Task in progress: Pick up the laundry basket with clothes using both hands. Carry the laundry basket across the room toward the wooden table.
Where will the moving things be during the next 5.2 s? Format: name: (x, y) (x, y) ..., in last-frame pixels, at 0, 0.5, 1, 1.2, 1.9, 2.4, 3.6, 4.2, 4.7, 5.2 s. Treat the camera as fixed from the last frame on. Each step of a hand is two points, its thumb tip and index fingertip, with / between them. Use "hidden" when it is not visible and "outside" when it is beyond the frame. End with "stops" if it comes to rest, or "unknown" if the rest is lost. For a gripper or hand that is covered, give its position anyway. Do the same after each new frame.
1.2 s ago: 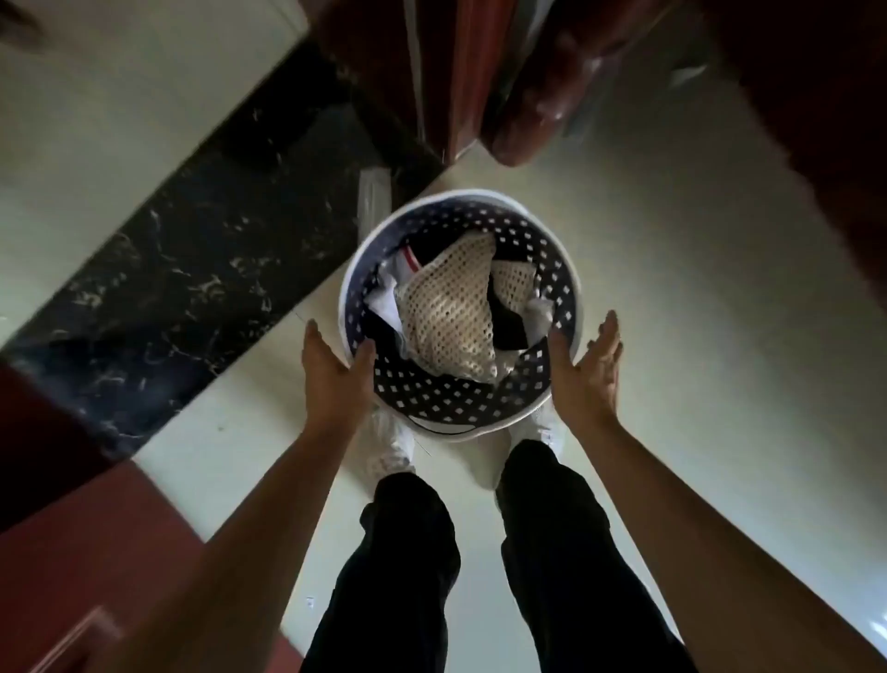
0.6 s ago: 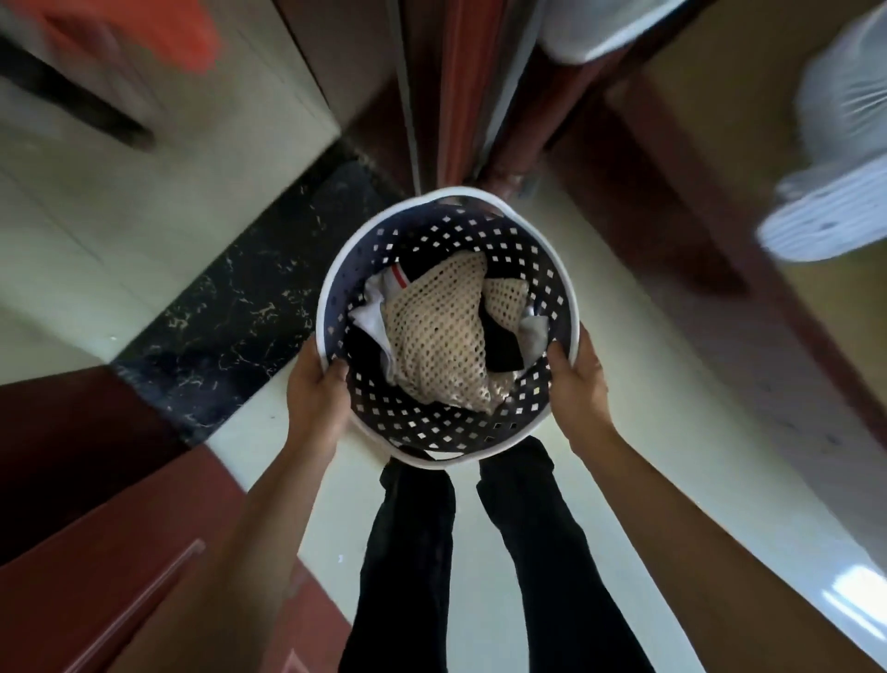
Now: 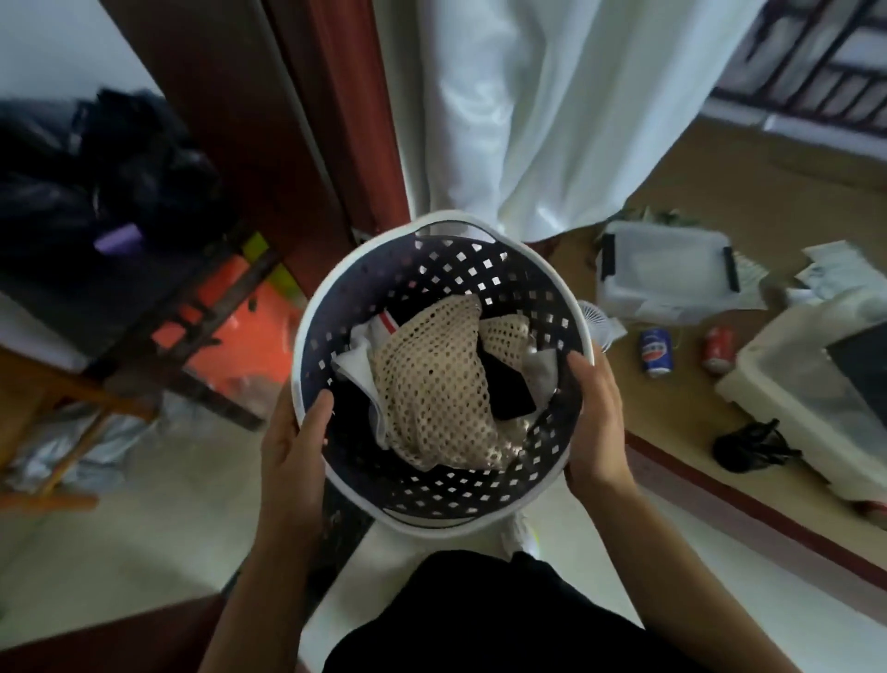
round perforated laundry basket with clothes: (442, 375) (673, 528) outside hidden hidden hidden hidden hidden hidden hidden
left hand: (334, 400)/(342, 367) (535, 476)/(561, 410) outside outside unknown
right hand: (561, 348)/(546, 327) (870, 669)/(863, 601) unknown

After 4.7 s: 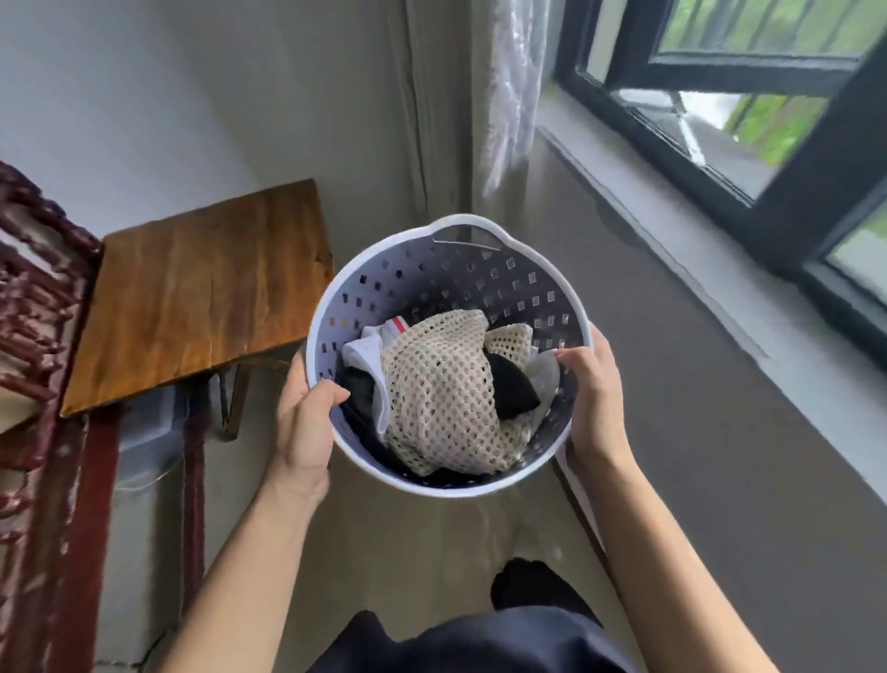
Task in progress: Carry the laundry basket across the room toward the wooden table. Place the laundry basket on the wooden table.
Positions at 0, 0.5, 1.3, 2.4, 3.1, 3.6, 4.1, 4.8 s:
round perforated laundry basket with clothes: (448, 357) (321, 222) (248, 137) (193, 208) (155, 187) (122, 173) (110, 182) (97, 181)
left hand: (337, 395)/(343, 340) (257, 284)/(233, 255) (200, 173)/(189, 151) (143, 227)/(131, 234) (124, 220)/(117, 219) (140, 202)/(90, 214) (109, 216)/(66, 224) (84, 217)/(43, 220)
right hand: (559, 359)/(550, 317) (391, 186)/(376, 166) (294, 114)/(293, 120) (229, 186)/(251, 185) (204, 172)/(204, 168) (159, 163)/(177, 149) (153, 184)/(171, 164) (138, 180)/(151, 159)

